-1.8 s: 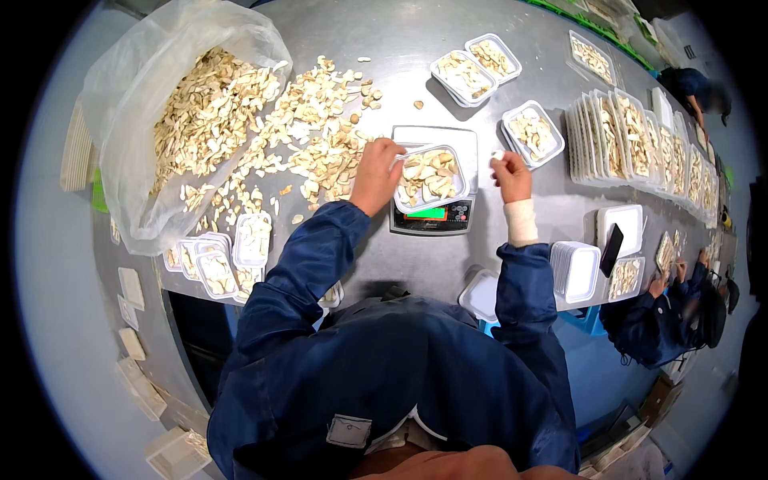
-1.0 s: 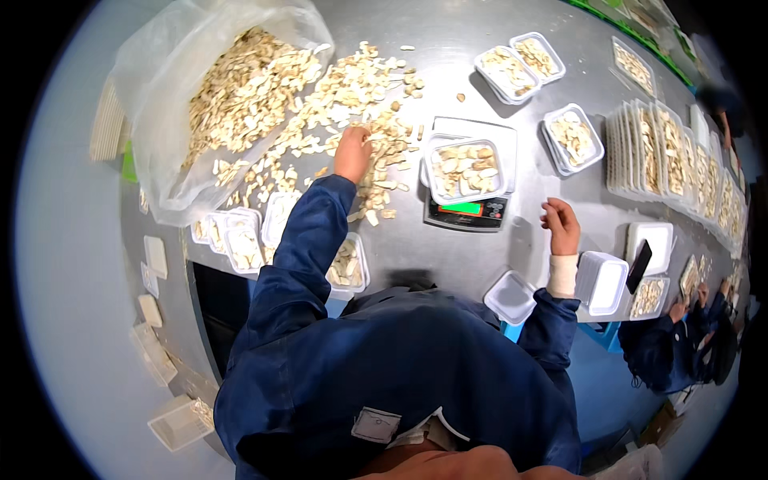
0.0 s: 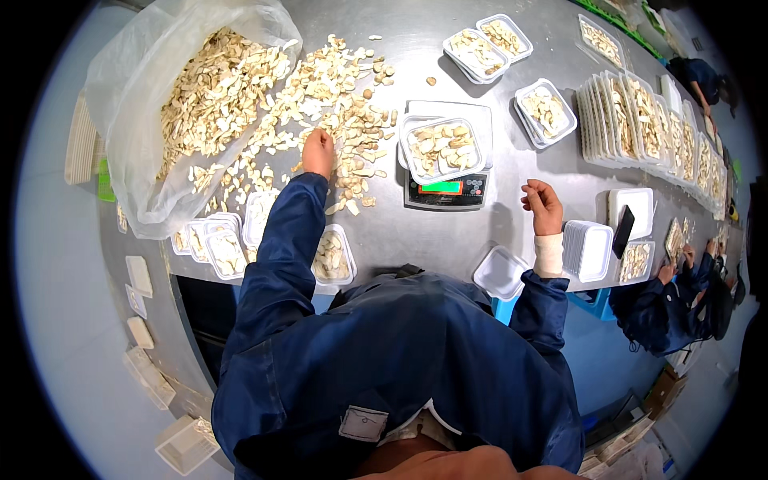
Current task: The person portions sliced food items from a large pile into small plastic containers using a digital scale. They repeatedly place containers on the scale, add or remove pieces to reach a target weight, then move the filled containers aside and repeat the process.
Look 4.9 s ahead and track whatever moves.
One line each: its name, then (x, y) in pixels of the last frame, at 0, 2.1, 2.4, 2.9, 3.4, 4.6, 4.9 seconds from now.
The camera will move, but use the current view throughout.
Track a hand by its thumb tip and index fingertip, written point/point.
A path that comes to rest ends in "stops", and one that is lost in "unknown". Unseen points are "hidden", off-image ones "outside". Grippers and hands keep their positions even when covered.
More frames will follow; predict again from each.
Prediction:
left hand: (330, 137)/(327, 140) (304, 152)/(301, 145) (341, 169)/(336, 163) (325, 172)/(325, 167) (328, 160)/(329, 154) (352, 126)/(348, 114) (357, 127)/(358, 120)
right hand: (530, 190)/(528, 183) (532, 198)/(531, 190) (531, 198)/(529, 189) (529, 195)/(526, 188) (529, 193)/(526, 187) (525, 203)/(523, 196) (532, 218)/(531, 211)

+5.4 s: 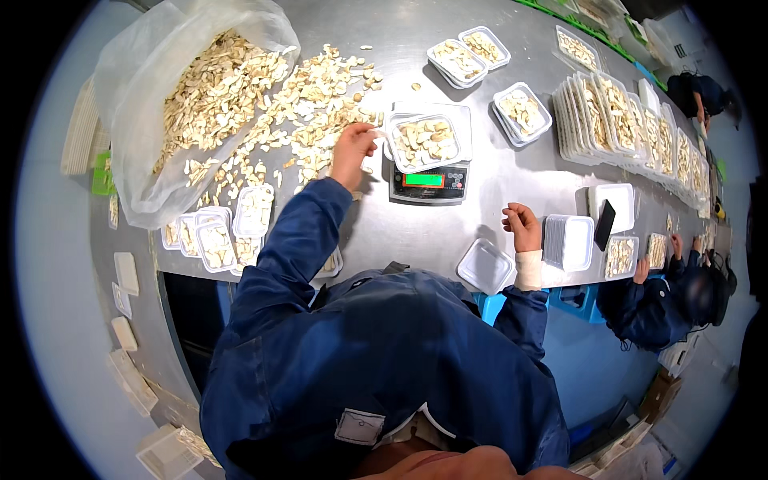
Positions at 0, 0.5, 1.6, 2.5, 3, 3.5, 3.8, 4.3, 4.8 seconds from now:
plastic container filled with slices: (425, 142) (425, 142) (424, 144) (413, 134) (449, 104) (505, 44) (493, 47) (479, 52) hidden
left hand: (373, 134)/(374, 130) (369, 154)/(374, 149) (395, 167)/(386, 149) (388, 149)/(378, 128) (409, 124)/(395, 106) (389, 118)/(378, 101) (374, 128)/(363, 116) (367, 131)/(359, 120) (359, 164)/(351, 146)
right hand: (510, 212)/(509, 206) (507, 210)/(506, 204) (463, 157)/(458, 148) (438, 156)/(439, 159) (475, 131)/(474, 134) (518, 71)/(517, 72) (504, 68)/(502, 69) (493, 73)/(490, 75) (541, 138)/(536, 131)

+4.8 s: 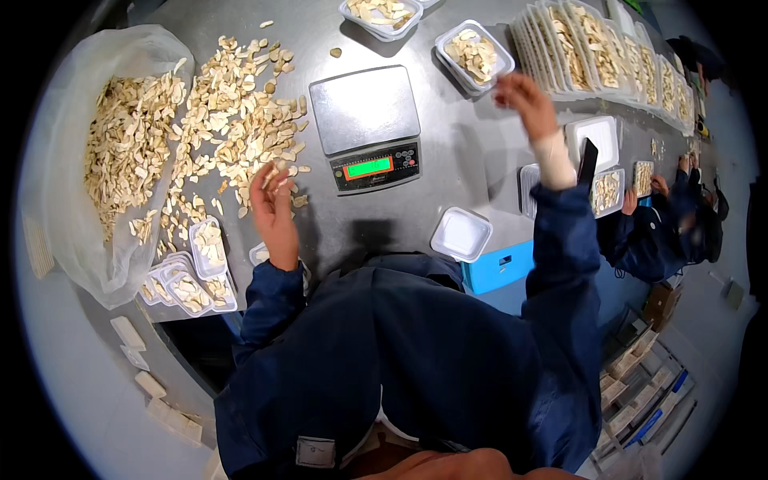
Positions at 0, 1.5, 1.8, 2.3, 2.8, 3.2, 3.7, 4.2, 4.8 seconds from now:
empty translucent plastic container: (461, 234) (398, 243) (401, 234) (346, 124) (347, 109) (352, 110) (340, 125) (340, 125) (349, 110)
shallow white plastic tray: (532, 191) (560, 187) (561, 186) (584, 195) (449, 113) (373, 109) (341, 126) (341, 126) (350, 110)
left hand: (285, 186)/(270, 166) (369, 257)/(371, 239) (368, 249)/(369, 230) (314, 139)/(311, 128) (319, 124)/(310, 113) (328, 129)/(310, 118) (344, 246)/(345, 232) (326, 241)/(328, 230) (353, 134)/(354, 131)
right hand: (506, 90)/(499, 81) (548, 190)/(547, 184) (550, 190)/(552, 187) (581, 201)/(581, 206) (462, 151)/(453, 134) (391, 143)/(380, 134) (406, 208)/(388, 198) outside (478, 324)/(474, 314)

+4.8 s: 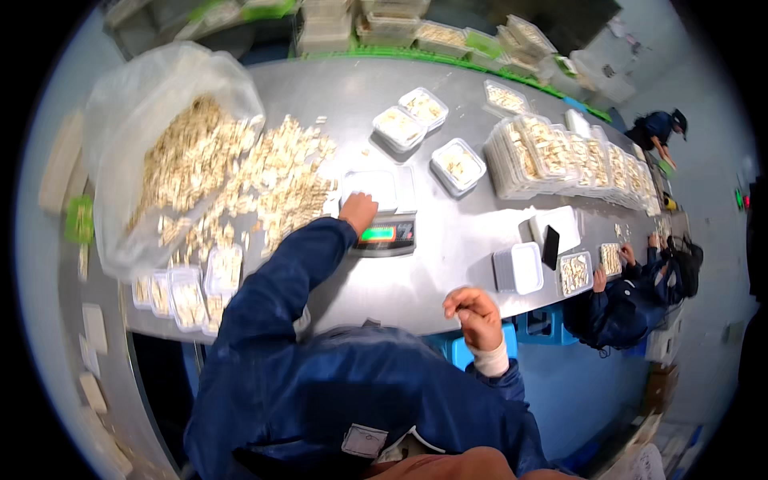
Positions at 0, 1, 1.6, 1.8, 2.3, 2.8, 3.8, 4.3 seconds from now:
empty translucent plastic container: (370, 188) (371, 185) (368, 188) (371, 186) (368, 171) (410, 222) (416, 239) (412, 239)
shallow white plastic tray: (371, 188) (373, 186) (369, 188) (372, 186) (370, 170) (414, 221) (419, 237) (415, 238)
left hand: (368, 210)/(369, 210) (371, 211)/(366, 210) (376, 211)/(374, 212) (380, 210)/(378, 211) (373, 191)/(375, 187) (401, 230)/(405, 224) (417, 261)/(424, 253) (416, 261)/(420, 255)
right hand: (462, 314)/(458, 299) (414, 284)/(407, 275) (421, 285)/(415, 277) (423, 288)/(417, 281) (423, 285)/(416, 277) (423, 254)/(427, 229) (422, 267)/(427, 241) (420, 269)/(424, 242)

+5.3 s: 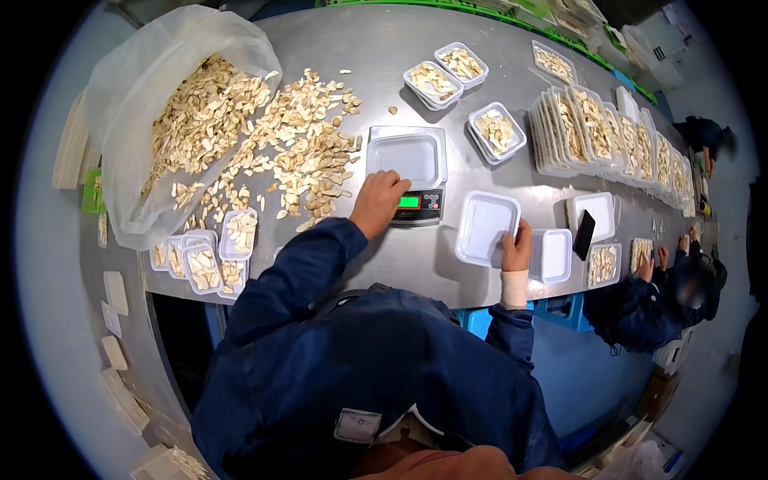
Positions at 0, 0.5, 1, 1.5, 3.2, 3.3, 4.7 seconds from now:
empty translucent plastic container: (402, 160) (395, 150) (386, 155) (400, 154) stops
shallow white plastic tray: (487, 229) (454, 177) (414, 165) (406, 155) stops
plastic container partly filled with slices: (283, 257) (283, 257) (283, 257) (283, 257) (313, 263) (316, 264) (480, 242)
left hand: (400, 197)/(407, 189) (382, 180)/(382, 162) (368, 170)/(359, 158) (374, 168)/(359, 154) (295, 270)/(289, 257) (299, 271)/(292, 256) (355, 365)/(349, 357)
right hand: (508, 236)/(515, 219) (471, 163)/(472, 156) (420, 139)/(410, 132) (446, 167)/(441, 148) (422, 304)/(421, 294) (423, 305)/(422, 295) (455, 321)/(452, 314)

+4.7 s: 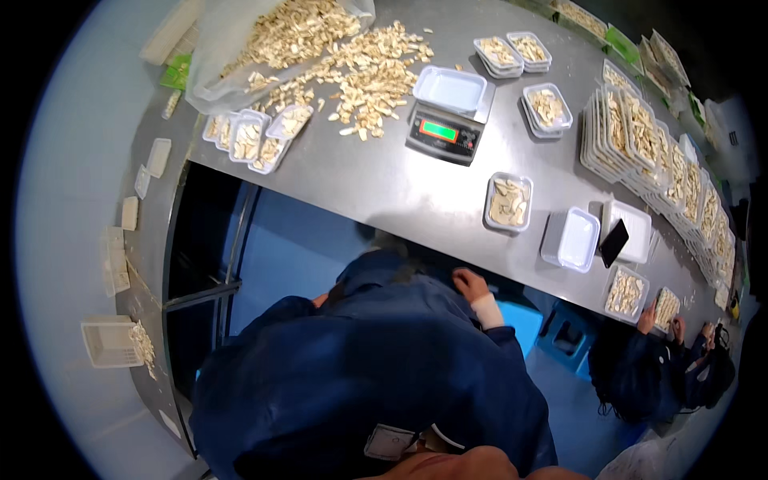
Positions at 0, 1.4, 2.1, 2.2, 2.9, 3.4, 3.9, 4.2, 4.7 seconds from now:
empty translucent plastic container: (448, 90) (448, 90) (437, 81) (436, 79) (453, 88) stops
shallow white plastic tray: (455, 90) (455, 90) (470, 96) (495, 90) (459, 91) stops
loose pile of pale slices: (372, 78) (372, 78) (372, 78) (372, 78) (372, 78) (382, 87) (373, 89) (385, 98) (380, 102)
left hand: (339, 291)/(338, 284) (390, 125)/(397, 128) (418, 96)/(414, 90) (414, 95)/(411, 88) (427, 98)/(421, 92) (373, 52)/(377, 39) (375, 62)/(382, 58) (404, 44)/(405, 36) (363, 93)/(373, 85)
right hand: (456, 280)/(455, 273) (481, 158)/(490, 153) (501, 123)/(509, 118) (520, 126)/(526, 123) (489, 118)/(505, 114) (517, 133)/(527, 127) (521, 131)/(527, 125) (531, 140)/(538, 135) (519, 136)/(524, 131)

